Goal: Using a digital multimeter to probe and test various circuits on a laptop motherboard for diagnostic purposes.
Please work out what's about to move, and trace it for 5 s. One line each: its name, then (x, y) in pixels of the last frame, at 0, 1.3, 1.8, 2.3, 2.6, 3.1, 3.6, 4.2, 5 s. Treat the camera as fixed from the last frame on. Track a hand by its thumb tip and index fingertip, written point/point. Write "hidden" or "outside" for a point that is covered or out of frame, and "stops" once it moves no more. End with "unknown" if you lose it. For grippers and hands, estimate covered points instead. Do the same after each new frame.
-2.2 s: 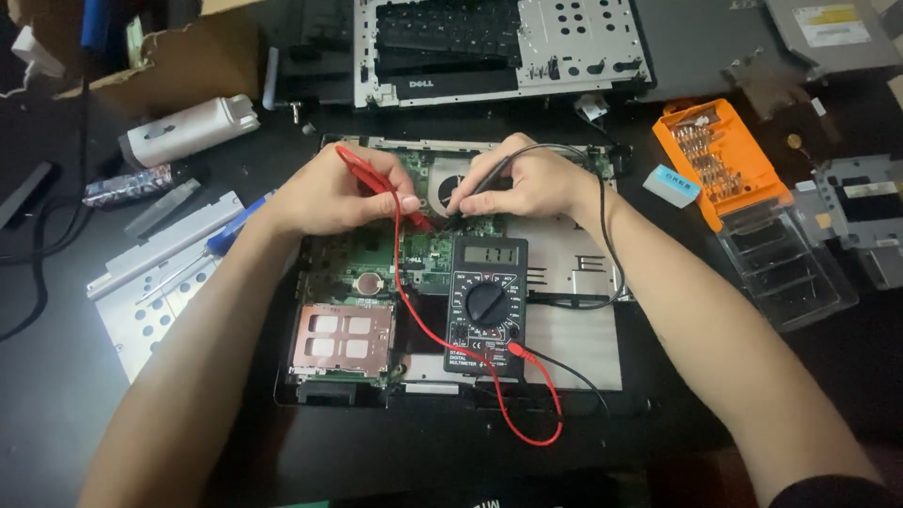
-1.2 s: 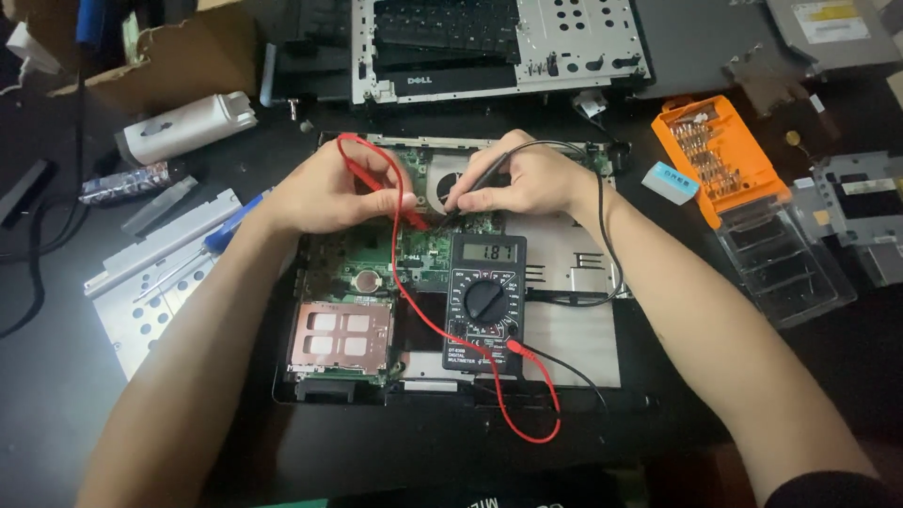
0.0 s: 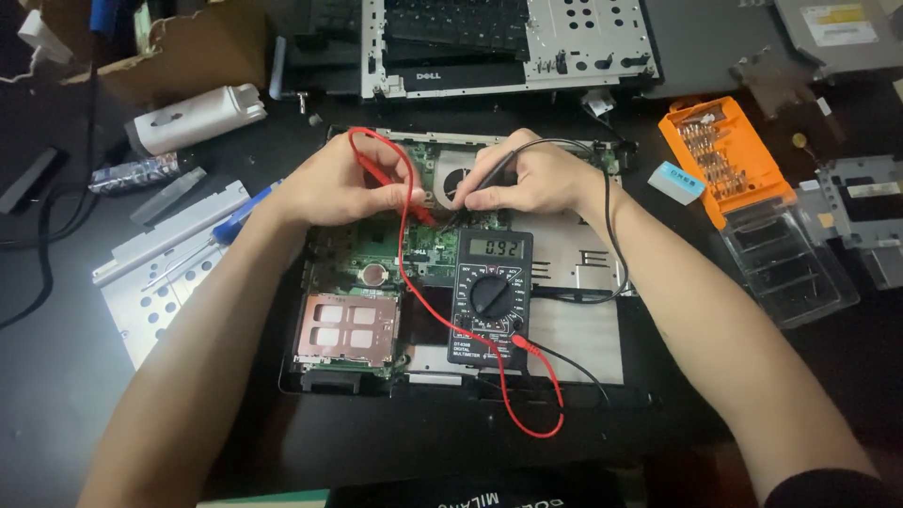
red multimeter probe: (395, 190) hidden hidden (464, 287) (422, 185) (389, 145) (401, 177) (409, 192) (407, 190)
black multimeter probe: (487, 179) (509, 216) (503, 217) (517, 207) (518, 141) (502, 174) (506, 187) (504, 197) (506, 195)
black digital multimeter: (491, 299) (498, 312) (503, 310) (508, 304) stops
left hand: (427, 199)/(423, 197) (483, 315)/(456, 308) (484, 311)/(481, 297) (473, 267)/(447, 273) (435, 159)/(397, 168) (401, 150)/(402, 140) (417, 195)/(422, 182) (420, 213)/(433, 197) (424, 206)/(434, 194)
right hand: (459, 204)/(451, 198) (488, 250)/(492, 230) (478, 228)/(483, 230) (497, 237)/(500, 228) (493, 157)/(463, 168) (482, 182)/(479, 171) (479, 198)/(483, 191) (477, 213)/(477, 205) (481, 214)/(482, 207)

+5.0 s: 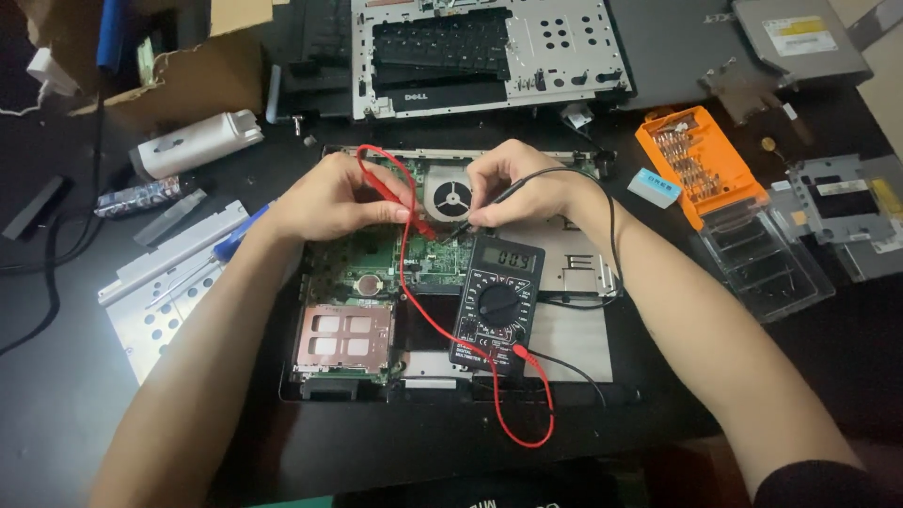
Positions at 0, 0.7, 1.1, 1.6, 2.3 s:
red multimeter probe: (397, 203) (397, 199) (398, 197) (391, 177) (481, 183)
black multimeter probe: (491, 205) (491, 206) (492, 205) (484, 179) (542, 137)
left hand: (413, 217)/(422, 206) (416, 215)/(422, 204) (412, 206)/(418, 203) (405, 173)/(417, 178) (314, 187)/(328, 179)
right hand: (468, 224)/(468, 217) (468, 224)/(468, 217) (471, 223)/(469, 216) (462, 165)/(448, 186) (493, 130)/(483, 150)

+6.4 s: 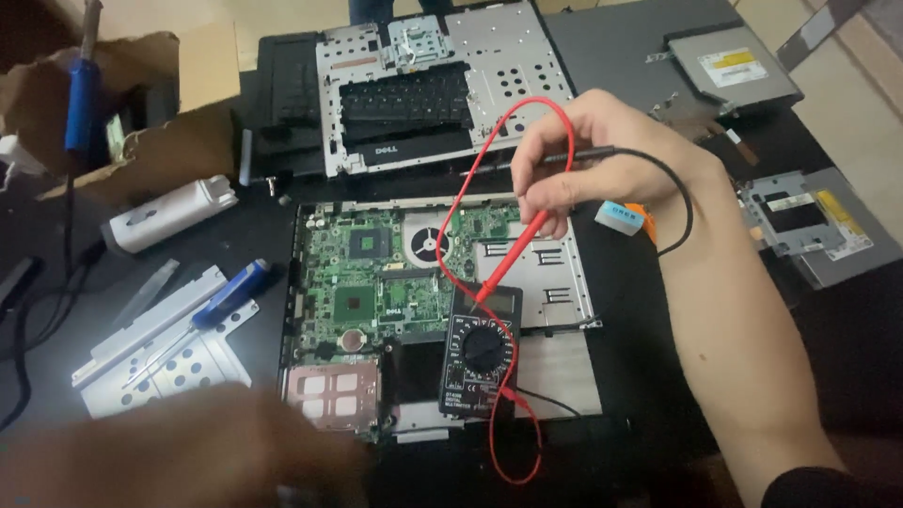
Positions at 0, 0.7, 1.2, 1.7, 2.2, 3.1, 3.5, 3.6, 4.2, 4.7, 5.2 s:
red multimeter probe: (512, 255) (436, 230) (418, 218) (378, 197) (264, 143) (319, 164) (365, 224) (374, 234) (375, 244) (370, 257) (372, 258)
black multimeter probe: (564, 157) (502, 148) (493, 146) (492, 178) (495, 160) (492, 171) (461, 218) (459, 228) (455, 237) stops
left hand: (249, 453)/(330, 390) (192, 259)/(186, 241) (364, 248)/(352, 184) (340, 201)/(362, 181) (219, 121)/(249, 115) (333, 158)/(351, 155) (383, 231)/(374, 198) (388, 243)/(379, 208) (397, 257)/(400, 240) (399, 272)/(401, 258) (392, 271)/(399, 257)
right hand: (524, 202)/(520, 202) (468, 174)/(471, 177) (458, 179)/(458, 178) (461, 214)/(444, 205) (525, 90)/(456, 169) (461, 193)/(460, 174) (441, 234)/(435, 230) (443, 240)/(438, 237) (437, 260)/(431, 254) stops

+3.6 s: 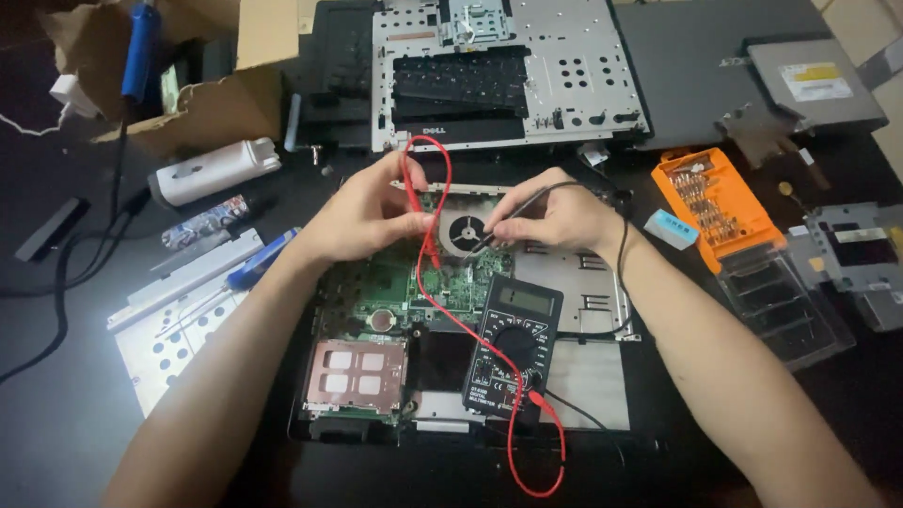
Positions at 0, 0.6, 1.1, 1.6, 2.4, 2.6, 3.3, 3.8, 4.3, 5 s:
red multimeter probe: (419, 214) (421, 225) (415, 239) stops
left hand: (433, 226)/(426, 189) (442, 242)/(447, 225) (443, 257)/(446, 243) stops
right hand: (490, 229)/(485, 225) (481, 249)/(475, 242) stops

